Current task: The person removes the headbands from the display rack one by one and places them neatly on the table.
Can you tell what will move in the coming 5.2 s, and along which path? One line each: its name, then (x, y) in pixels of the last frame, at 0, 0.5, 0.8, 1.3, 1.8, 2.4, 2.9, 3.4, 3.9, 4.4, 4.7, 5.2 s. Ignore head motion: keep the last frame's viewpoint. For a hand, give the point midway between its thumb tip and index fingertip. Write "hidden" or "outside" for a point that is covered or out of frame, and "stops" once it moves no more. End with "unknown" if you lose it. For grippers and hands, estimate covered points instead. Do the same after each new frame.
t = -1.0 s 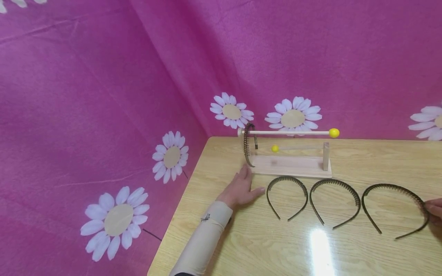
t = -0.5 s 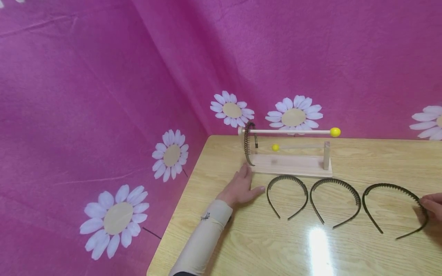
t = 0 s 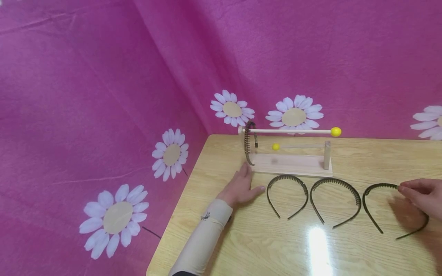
brown toothed headband: (247, 134) (247, 134) (247, 134) (247, 134) (247, 134) (247, 134) (247, 134) (247, 135) (248, 134) (249, 130) (251, 126) (260, 115)
right hand: (391, 184) (352, 168) (332, 160) (303, 152) (275, 147) (255, 148) (249, 149) (247, 150) (248, 148) (250, 146) (252, 142) (262, 133)

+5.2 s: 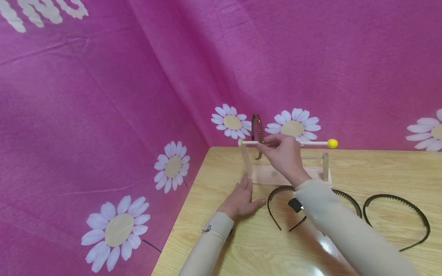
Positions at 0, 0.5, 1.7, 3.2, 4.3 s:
brown toothed headband: (259, 126) (271, 115) (320, 108) (394, 158) (438, 187)
right hand: (261, 143) (274, 138) (340, 135) (419, 122) (420, 120)

